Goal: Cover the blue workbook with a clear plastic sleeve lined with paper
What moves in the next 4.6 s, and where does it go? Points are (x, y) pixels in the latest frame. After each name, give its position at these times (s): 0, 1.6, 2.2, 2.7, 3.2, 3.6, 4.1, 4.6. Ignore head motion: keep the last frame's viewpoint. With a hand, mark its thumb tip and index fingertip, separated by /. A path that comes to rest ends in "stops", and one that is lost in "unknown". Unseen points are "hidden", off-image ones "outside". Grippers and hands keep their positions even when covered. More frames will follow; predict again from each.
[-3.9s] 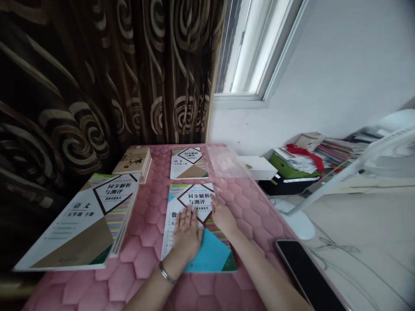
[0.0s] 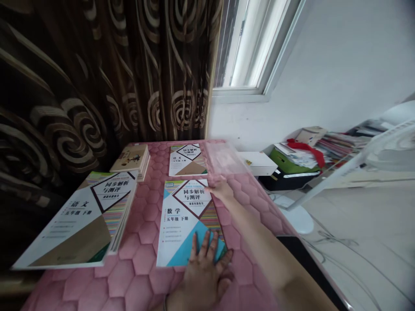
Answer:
blue math workbook: (190, 222) (191, 218) (185, 205) (187, 207) (188, 210) stops
clear plastic book sleeve: hidden hidden hidden hidden hidden hidden (189, 214) (187, 205)
left hand: (228, 284)/(233, 252) (192, 225)/(190, 212) (182, 220)/(188, 212) (173, 232)/(180, 221) (176, 236)/(182, 228) (174, 240)/(181, 233) (174, 232)/(178, 233) (187, 247)/(192, 236)

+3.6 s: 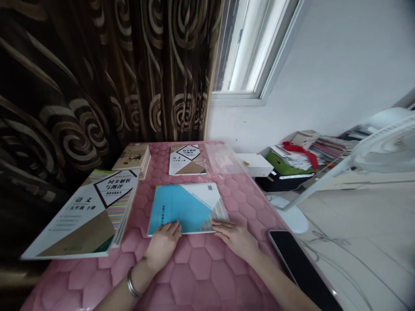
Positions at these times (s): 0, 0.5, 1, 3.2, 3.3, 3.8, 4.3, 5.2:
blue math workbook: (188, 208) (188, 209) (187, 208) (193, 243) (192, 243) (193, 242) (193, 241) (192, 237)
clear plastic book sleeve: hidden (188, 210) (187, 202) (188, 183) stops
left hand: (174, 234)/(181, 228) (174, 227)/(178, 228) (187, 241)/(191, 231) (192, 274)/(198, 264) (190, 275)/(196, 264) (179, 276)/(192, 269) (178, 259)/(183, 261) (156, 210)/(157, 216)
right hand: (217, 231)/(210, 229) (216, 227)/(211, 228) (213, 216)/(210, 222) (211, 237)/(203, 224) (212, 237)/(203, 224) (212, 236)/(203, 226) (212, 256)/(213, 266) (176, 216)/(174, 201)

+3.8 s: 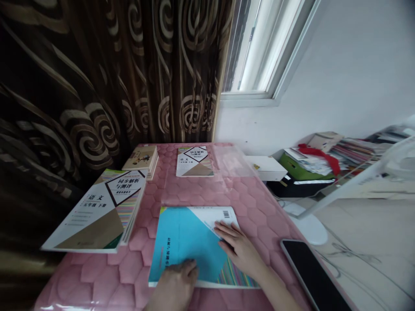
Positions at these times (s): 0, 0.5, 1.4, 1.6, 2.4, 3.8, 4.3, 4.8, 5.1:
blue math workbook: (200, 245) (199, 244) (198, 240) (199, 240) (201, 232) (200, 231) (199, 231) (199, 232) (194, 232)
clear plastic book sleeve: (195, 186) (195, 186) (195, 186) (195, 186) (193, 180) (185, 180) stops
left hand: (185, 279)/(198, 272) (184, 261)/(188, 264) (163, 210)/(163, 216) (164, 211)/(165, 216) (165, 186)/(166, 189) (164, 196)/(163, 187) (165, 195)/(163, 187) (164, 198)/(164, 196) (165, 199)/(164, 196)
right hand: (219, 241)/(210, 229) (218, 261)/(219, 272) (183, 218)/(180, 202) (175, 220)/(176, 207) (172, 207)/(174, 197) (164, 220)/(167, 201) (172, 210)/(174, 198) (181, 205)/(181, 196) (211, 194)/(216, 185)

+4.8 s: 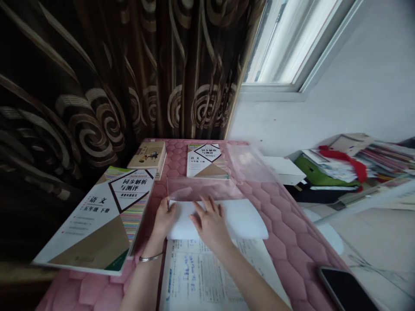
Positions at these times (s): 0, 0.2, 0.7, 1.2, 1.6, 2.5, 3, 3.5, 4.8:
clear plastic book sleeve: (202, 189) (202, 188) (204, 190) (203, 187) (208, 180) (210, 183) (210, 183) (207, 191) (205, 192)
left hand: (175, 204)/(174, 200) (175, 204)/(174, 201) (174, 205)/(173, 201) (173, 202)/(173, 205) (175, 201)/(173, 202) (176, 201)/(173, 206) (180, 204)/(174, 193) (183, 207)/(176, 196) (177, 202)/(175, 195)
right hand: (194, 214)/(194, 202) (231, 203)/(236, 193) (244, 204)/(248, 214) (243, 196)/(244, 202) (251, 199)/(255, 207) (253, 202)/(259, 210) (252, 204)/(255, 206) (197, 219)/(192, 206) (204, 206)/(200, 207)

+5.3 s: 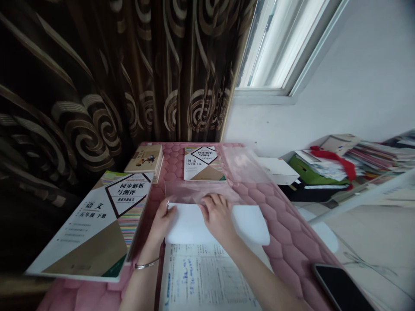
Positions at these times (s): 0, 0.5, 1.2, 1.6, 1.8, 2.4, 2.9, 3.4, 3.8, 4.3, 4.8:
left hand: (176, 208)/(175, 199) (172, 210)/(172, 200) (170, 209)/(168, 201) (173, 210)/(175, 204) (189, 209)/(194, 204) (211, 205)/(213, 207) (222, 204)/(224, 204) (222, 203)/(223, 204) (186, 206)/(184, 200) (168, 209)/(168, 215) (167, 211)/(164, 211)
right hand: (204, 204)/(203, 204) (249, 213)/(250, 212) (242, 211)/(243, 208) (242, 211)/(242, 211) (241, 211)/(242, 211) (249, 219)/(244, 217) (245, 215)/(239, 217) (246, 211)/(240, 207) (245, 211)/(245, 209) (245, 210)/(246, 215) (244, 210)/(245, 217)

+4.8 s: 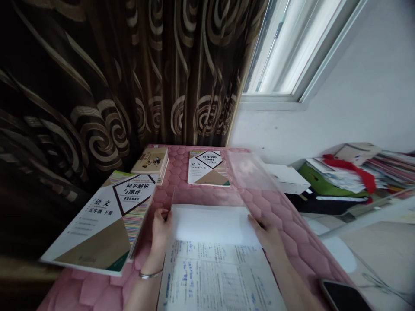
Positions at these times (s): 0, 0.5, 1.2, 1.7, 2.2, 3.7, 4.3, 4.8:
clear plastic book sleeve: (209, 200) (210, 194) (214, 187) (212, 188) (211, 194) (208, 200) stops
left hand: (170, 212)/(167, 212) (173, 214)/(171, 221) (173, 212)/(173, 217) (173, 212)/(172, 215) (172, 211)/(172, 216) (169, 216)/(171, 222) (169, 215)/(171, 220) (170, 217)/(173, 224)

